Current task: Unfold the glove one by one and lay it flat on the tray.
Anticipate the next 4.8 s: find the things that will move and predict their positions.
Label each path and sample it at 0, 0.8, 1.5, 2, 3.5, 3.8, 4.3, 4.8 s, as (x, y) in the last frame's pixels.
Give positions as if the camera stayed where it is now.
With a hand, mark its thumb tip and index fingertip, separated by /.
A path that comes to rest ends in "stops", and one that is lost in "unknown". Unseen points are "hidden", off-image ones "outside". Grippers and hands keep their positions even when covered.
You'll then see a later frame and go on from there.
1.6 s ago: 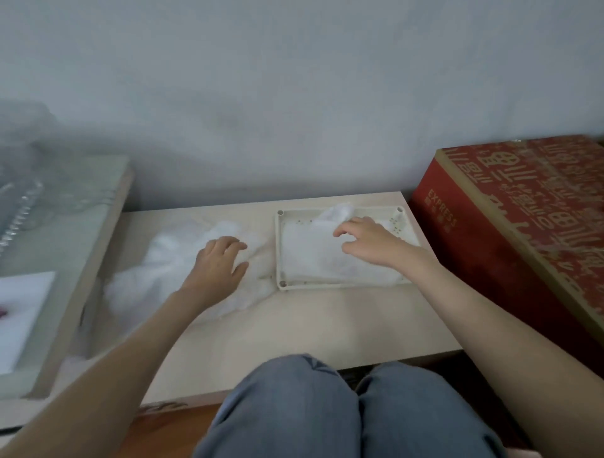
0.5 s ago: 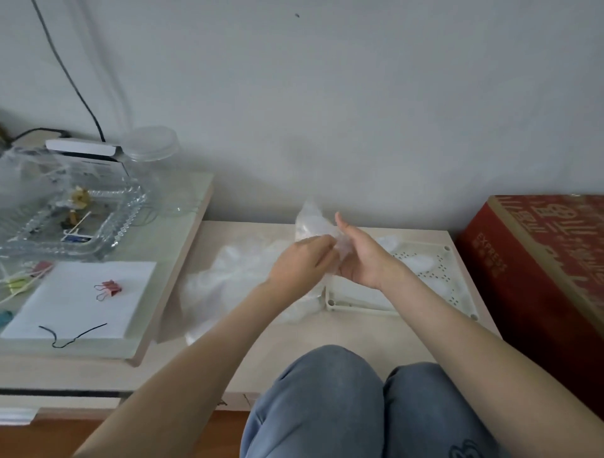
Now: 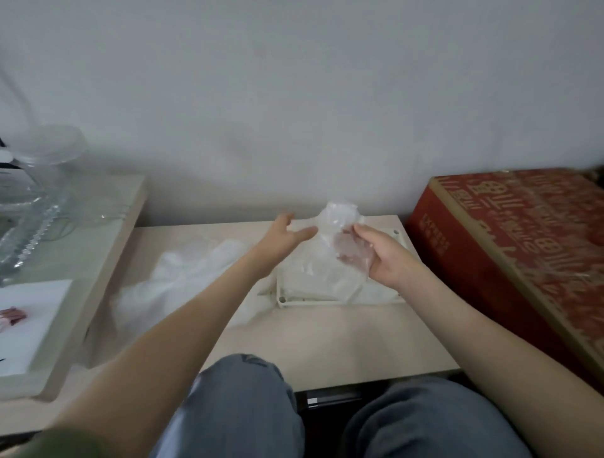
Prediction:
clear plastic glove: (328, 253) (335, 270) (330, 267) (329, 268) (339, 270) (341, 270) (341, 271) (348, 270)
left hand: (315, 228)/(296, 214) (326, 255)/(320, 259) (314, 244)/(309, 250) (303, 244)/(301, 247) (318, 274)/(328, 250) (327, 263)/(327, 246) (333, 273)/(332, 245) (332, 273)/(332, 247)
right hand: (351, 226)/(341, 230) (346, 262)/(338, 250) (343, 234)/(340, 240) (339, 236)/(341, 241) (357, 244)/(350, 239) (366, 243)/(370, 227) (356, 260)/(353, 256) (389, 252)/(389, 247)

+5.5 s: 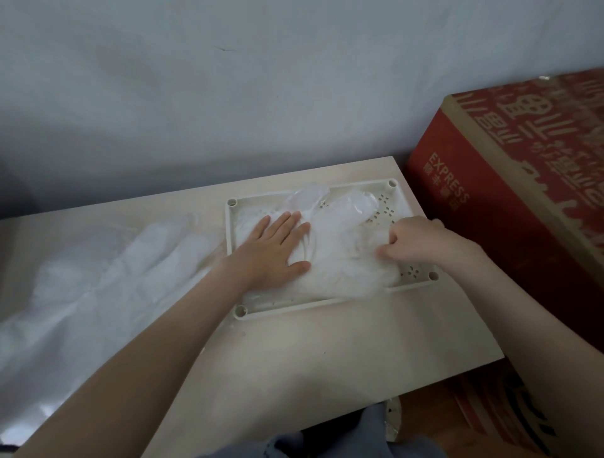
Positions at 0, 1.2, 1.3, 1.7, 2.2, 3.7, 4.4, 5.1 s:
clear plastic glove: (332, 249) (354, 273) (353, 273) (339, 279) (341, 279) hidden hidden hidden
clear plastic glove: hidden hidden hidden hidden hidden (134, 301) (112, 293) (137, 264)
left hand: (312, 260)/(307, 217) (309, 262)/(308, 218) (309, 263)/(308, 218) (311, 269)/(307, 219) (311, 256)/(309, 220) (103, 321)/(98, 311) (98, 274)/(94, 282) (78, 246)/(93, 258)
right hand: (376, 248)/(399, 255) (371, 259)/(361, 246) (380, 273)/(371, 264) (321, 244)/(311, 222) (344, 272)/(344, 230) (223, 297)/(220, 255) (158, 319)/(172, 268) (157, 249)/(141, 248)

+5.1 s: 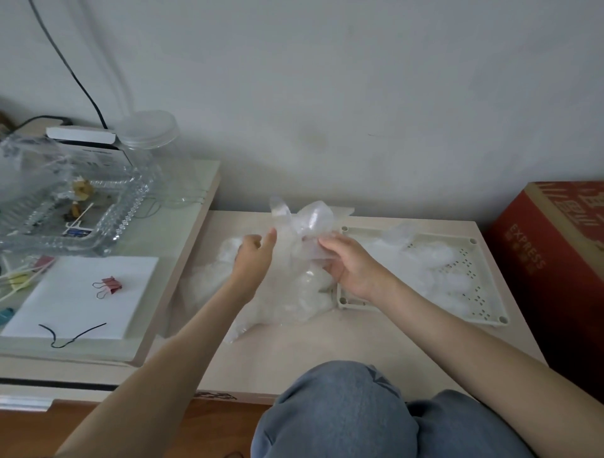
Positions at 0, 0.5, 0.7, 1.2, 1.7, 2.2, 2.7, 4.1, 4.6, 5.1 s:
clear plastic glove: (297, 247) (315, 242) (337, 246) (413, 257) (453, 270) (439, 266) (405, 274) (401, 273) (411, 279) (412, 277)
left hand: (274, 228)/(267, 240) (294, 235)/(297, 240) (304, 229)/(305, 238) (401, 220)/(410, 223) (444, 236)/(448, 246) (405, 233)/(412, 242) (368, 248)/(371, 254) (392, 281)/(390, 253) (393, 287)/(395, 256) (393, 287)/(393, 258)
right hand: (316, 239)/(305, 238) (333, 225)/(332, 221) (366, 247)/(367, 239) (436, 242)/(433, 240) (466, 243)/(490, 202) (459, 236)/(474, 238) (423, 254)/(431, 228) (405, 280)/(414, 251) (440, 257)/(438, 245) (419, 288)/(439, 292)

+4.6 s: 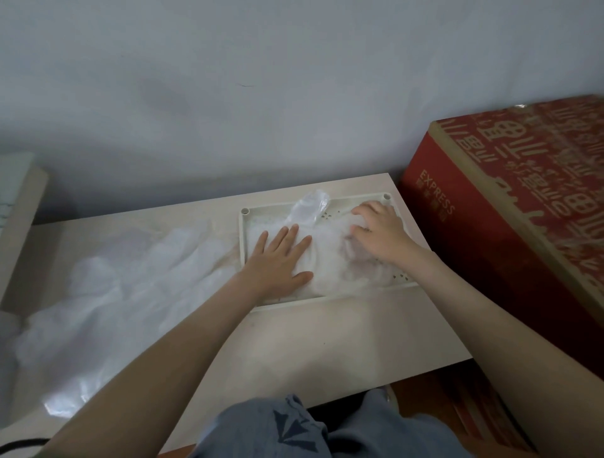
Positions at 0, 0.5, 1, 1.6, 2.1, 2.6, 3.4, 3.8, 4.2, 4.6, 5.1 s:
clear plastic glove: (328, 253) (329, 252) (333, 252) (332, 254) (313, 254) (301, 257) (321, 258) (324, 257) (324, 253) stops
left hand: (310, 269)/(308, 232) (310, 268)/(306, 233) (311, 268)/(307, 234) (312, 268)/(308, 231) (260, 256)/(260, 233) (183, 322)/(162, 293) (277, 296)/(287, 284) (283, 294)/(291, 280) (328, 288)/(335, 269) (336, 292)/(340, 280) (333, 294)/(356, 276)
right hand: (353, 223)/(351, 210) (336, 265)/(357, 263) (373, 264)/(378, 267) (353, 282)/(355, 288) (343, 252)/(349, 260) (322, 253)/(311, 260) (398, 287)/(383, 291) (417, 302)/(406, 303) (371, 309)/(352, 255) (392, 293)/(375, 290) (388, 307)/(372, 297)

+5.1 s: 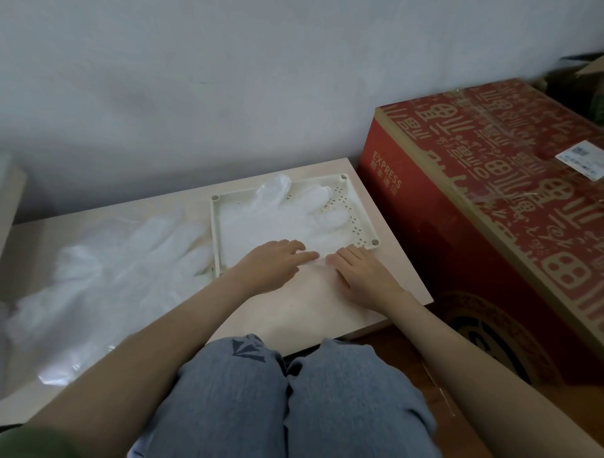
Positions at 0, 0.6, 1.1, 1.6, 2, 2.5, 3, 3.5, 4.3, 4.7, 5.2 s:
clear plastic glove: (283, 223) (269, 222) (269, 222) (269, 222) (269, 222) hidden hidden hidden hidden hidden hidden
clear plastic glove: hidden hidden hidden (56, 310) outside (69, 235) (237, 186) (261, 199) (259, 202) (262, 200) (268, 194)
left hand: (297, 263)/(318, 246) (296, 260)/(314, 241) (144, 275)/(141, 258) (112, 300)/(117, 301) (147, 236)/(146, 237) (223, 208)/(227, 191) (250, 198)/(249, 205) (245, 204)/(248, 207) (242, 221)/(255, 197) (268, 189)/(274, 188) (281, 212)/(282, 190)
right hand: (344, 269)/(332, 263) (354, 248)/(359, 254) (264, 241)/(267, 244) (236, 253)/(234, 257) (198, 215)/(190, 241) (256, 196)/(243, 193) (317, 188)/(317, 189) (319, 200)/(319, 202) (315, 205)/(312, 206) (312, 210)/(306, 204) (310, 208)/(313, 208)

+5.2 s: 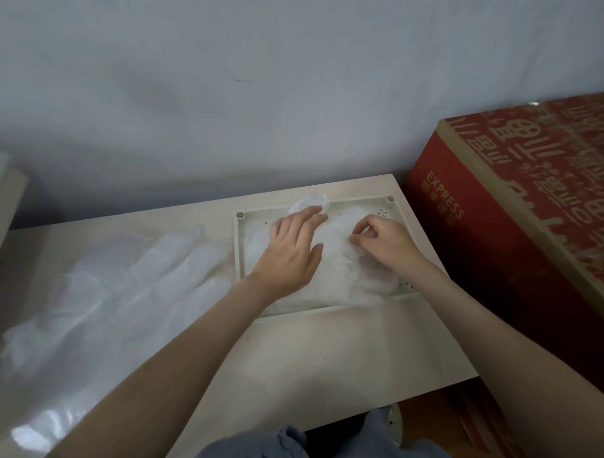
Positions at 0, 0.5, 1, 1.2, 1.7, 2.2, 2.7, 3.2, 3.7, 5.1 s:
clear plastic glove: (332, 257) (337, 263) (333, 266) (334, 267) (329, 268) (340, 266) (295, 338) (295, 338) (295, 338) hidden
clear plastic glove: hidden hidden hidden hidden hidden hidden hidden (152, 310) (231, 299) (323, 260)
left hand: (319, 242)/(323, 215) (323, 266)/(318, 231) (320, 264)/(316, 230) (321, 264)/(317, 230) (324, 266)/(315, 229) (323, 269)/(316, 231) (213, 259)/(222, 252) (113, 339)/(134, 325) (239, 264)/(237, 261) (311, 221)/(311, 238)
right hand: (350, 235)/(354, 235) (373, 230)/(380, 241) (337, 299)/(334, 293) (348, 283)/(343, 290) (331, 252)/(326, 235) (353, 277)/(360, 238) (377, 235)/(374, 206) (311, 250)/(305, 219) (237, 232)/(221, 259) (342, 244)/(325, 222)

